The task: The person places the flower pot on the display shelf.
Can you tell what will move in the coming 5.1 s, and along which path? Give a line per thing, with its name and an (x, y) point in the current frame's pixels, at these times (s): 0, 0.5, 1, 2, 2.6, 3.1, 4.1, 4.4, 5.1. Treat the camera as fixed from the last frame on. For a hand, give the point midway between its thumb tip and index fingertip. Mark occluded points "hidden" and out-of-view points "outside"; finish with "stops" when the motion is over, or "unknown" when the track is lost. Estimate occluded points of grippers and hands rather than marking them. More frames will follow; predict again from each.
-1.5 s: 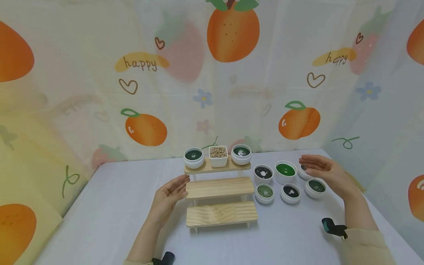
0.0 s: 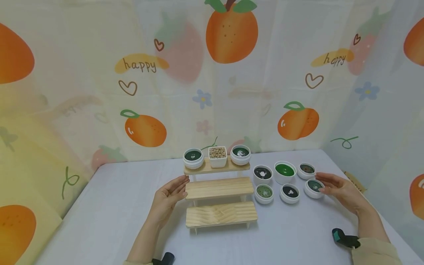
round white pot with teal filling: (314, 188) (315, 189) (315, 189) (315, 188) (316, 183) (317, 179) (291, 170) (280, 173) (252, 181)
right hand: (312, 180) (309, 183) (309, 184) (308, 186) (309, 181) (310, 176) (286, 168) (275, 171) (248, 181)

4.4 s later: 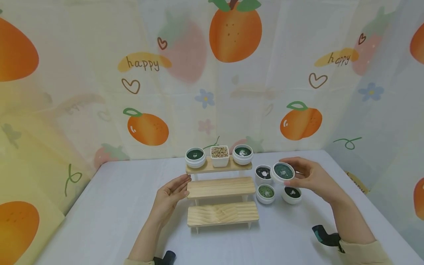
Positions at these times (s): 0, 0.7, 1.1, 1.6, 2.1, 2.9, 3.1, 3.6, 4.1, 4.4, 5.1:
round white pot with teal filling: (283, 173) (254, 181) (235, 184) (218, 184) (204, 183) (200, 184) stops
right hand: (277, 171) (250, 180) (230, 183) (212, 182) (198, 182) (194, 182) (194, 182) (194, 182) (207, 181) (216, 186) (258, 182)

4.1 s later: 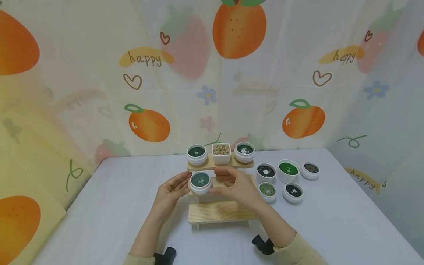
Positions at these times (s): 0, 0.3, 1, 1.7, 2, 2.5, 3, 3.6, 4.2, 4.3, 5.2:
right hand: (208, 179) (218, 183) (260, 181) (290, 176) (294, 178) (294, 184) (290, 188) stops

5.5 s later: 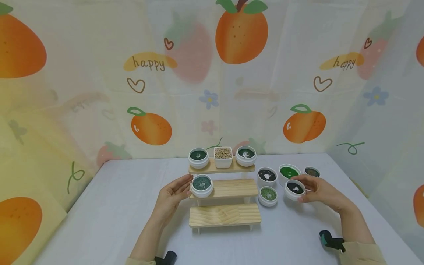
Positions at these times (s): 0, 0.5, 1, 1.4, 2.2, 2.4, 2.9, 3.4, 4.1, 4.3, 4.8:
round white pot with near-black filling: (295, 189) (285, 181) (268, 182) (254, 183) (235, 184) (231, 184) (228, 184) stops
right hand: (289, 188) (280, 180) (263, 182) (250, 182) (231, 184) (228, 183) (223, 184) (222, 184) (229, 183) (238, 182) (262, 177)

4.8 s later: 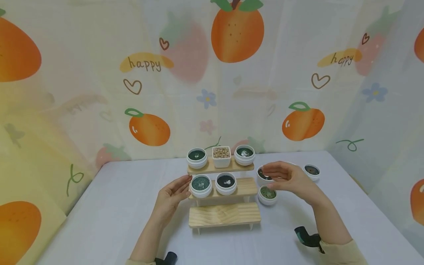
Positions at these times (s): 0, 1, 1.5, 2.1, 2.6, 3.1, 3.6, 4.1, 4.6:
right hand: (260, 176) (271, 188) (268, 191) (265, 193) (265, 193) (264, 194) (263, 194) (262, 194) (267, 186)

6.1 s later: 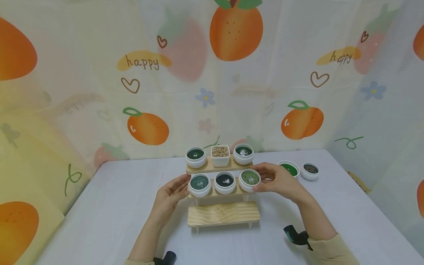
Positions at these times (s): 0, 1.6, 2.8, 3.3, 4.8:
right hand: (248, 179) (257, 178) (304, 163) (311, 159) (307, 167)

